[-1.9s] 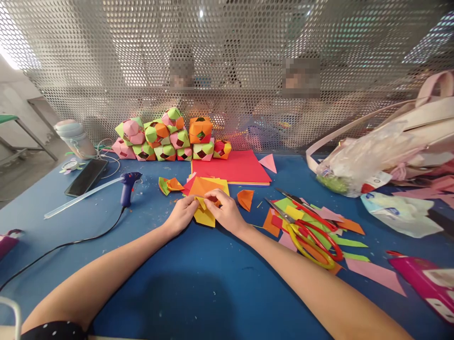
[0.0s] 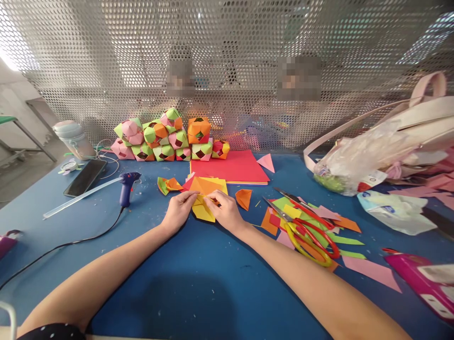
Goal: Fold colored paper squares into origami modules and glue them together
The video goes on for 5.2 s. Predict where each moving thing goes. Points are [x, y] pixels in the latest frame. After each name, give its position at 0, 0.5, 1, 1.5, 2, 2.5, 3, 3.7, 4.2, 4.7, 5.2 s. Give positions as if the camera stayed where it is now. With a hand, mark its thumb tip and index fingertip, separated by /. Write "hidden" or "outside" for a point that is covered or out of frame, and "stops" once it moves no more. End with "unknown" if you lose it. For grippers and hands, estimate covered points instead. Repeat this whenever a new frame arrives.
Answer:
creased yellow paper square: [203, 210] [204, 208] [203, 199] [200, 199] [197, 200] [196, 200] [197, 200] stops
left hand: [197, 196]/[202, 195] [198, 201]/[199, 202] [196, 203]/[191, 200] [198, 202]/[197, 198] [198, 202]/[198, 200] [198, 201]/[198, 201] [197, 199]/[199, 198] [197, 198]/[198, 194] [197, 196]/[201, 194] [197, 193]/[200, 199] [198, 194]/[201, 199]
right hand: [206, 199]/[206, 203] [208, 198]/[204, 201] [210, 196]/[208, 188] [209, 195]/[210, 191] [205, 204]/[206, 205] [203, 201]/[202, 200] [205, 202]/[197, 201] [205, 199]/[203, 203] stops

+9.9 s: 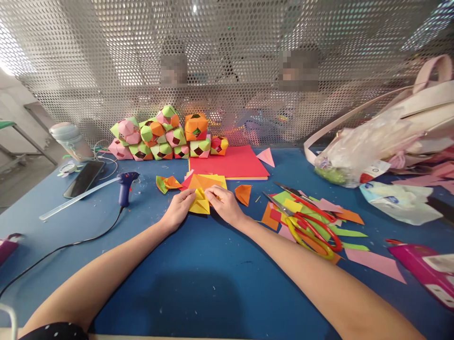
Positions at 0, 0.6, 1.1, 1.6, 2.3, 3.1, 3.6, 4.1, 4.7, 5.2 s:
left hand: [197, 194]/[202, 194] [198, 195]/[202, 196] [197, 193]/[204, 193] [198, 196]/[204, 195] [198, 198]/[199, 200] [201, 200]/[202, 194] [196, 194]/[199, 195] [195, 192]/[197, 191] stops
right hand: [207, 192]/[204, 198] [205, 195]/[202, 200] [205, 194]/[203, 201] [204, 195]/[203, 201] [203, 197]/[203, 201] [204, 196]/[203, 200] [204, 196]/[202, 198] [206, 192]/[204, 196] [207, 189]/[203, 191] [205, 198]/[195, 189]

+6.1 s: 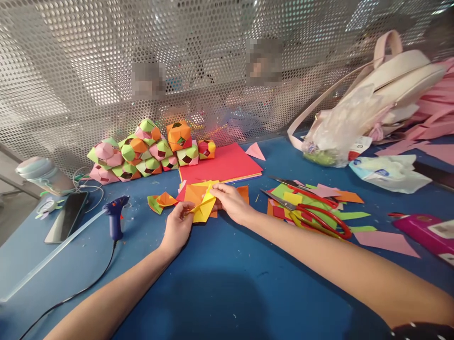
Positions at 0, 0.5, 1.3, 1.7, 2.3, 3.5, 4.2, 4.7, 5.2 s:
creased yellow paper square: [204, 205] [207, 208] [206, 215] [207, 211] [214, 219] [212, 205] [210, 208] [207, 213] [207, 216]
left hand: [193, 215]/[195, 207] [195, 215]/[197, 218] [197, 211]/[202, 210] [202, 214]/[203, 217] [206, 225]/[203, 223] [206, 225]/[201, 209] [202, 216]/[199, 204] [202, 215]/[199, 203] [198, 214]/[194, 205]
right hand: [209, 190]/[209, 194] [204, 216]/[206, 199] [215, 221]/[203, 212] [213, 210]/[207, 202] [216, 200]/[216, 206] [219, 191]/[217, 192] [216, 199]/[215, 197] [213, 207]/[209, 205] [215, 203]/[213, 204]

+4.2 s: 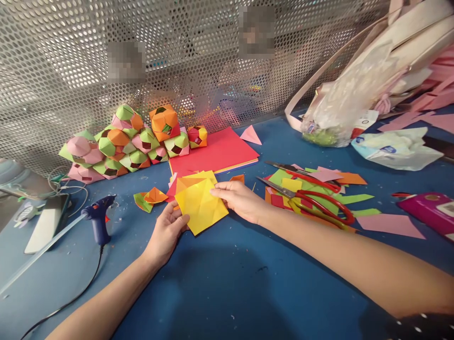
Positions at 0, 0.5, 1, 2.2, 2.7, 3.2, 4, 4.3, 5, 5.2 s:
creased yellow paper square: [201, 205] [198, 211] [198, 213] [203, 213] [210, 229] [210, 240] [212, 238] stops
left hand: [192, 215]/[189, 200] [192, 214]/[189, 200] [188, 212]/[184, 202] [189, 217]/[189, 198] [189, 224]/[195, 202] [189, 232]/[192, 225] [189, 233]/[192, 236] stops
right hand: [207, 194]/[206, 192] [204, 204]/[200, 201] [206, 198]/[204, 200] [208, 199]/[204, 186] [215, 207]/[211, 212] [216, 226]/[205, 234] [228, 241]/[224, 247] [230, 241]/[228, 246] [228, 243]/[225, 245] [227, 244]/[224, 244]

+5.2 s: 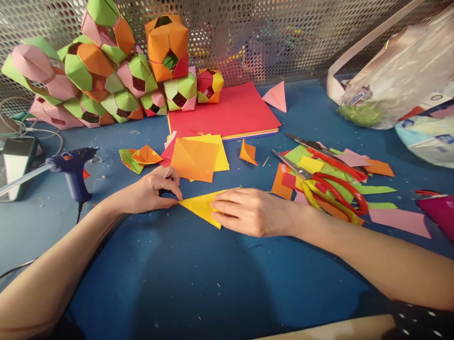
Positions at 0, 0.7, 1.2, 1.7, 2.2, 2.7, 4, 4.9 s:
creased yellow paper square: [209, 207] [209, 207] [209, 206] [210, 206] [210, 205] [211, 204] [210, 203] [215, 199]
left hand: [179, 201]/[183, 205] [176, 201]/[183, 206] [176, 201]/[183, 206] [176, 201]/[181, 206] [171, 198]/[178, 204] [224, 251]/[213, 214] [206, 235]/[192, 205] [210, 200]/[210, 199]
right hand: [222, 218]/[218, 217] [224, 216]/[219, 219] [226, 218]/[218, 220] [227, 220]/[218, 219] [231, 227]/[218, 223] [233, 236]/[216, 218] [222, 229]/[233, 188] [330, 193]/[315, 184]

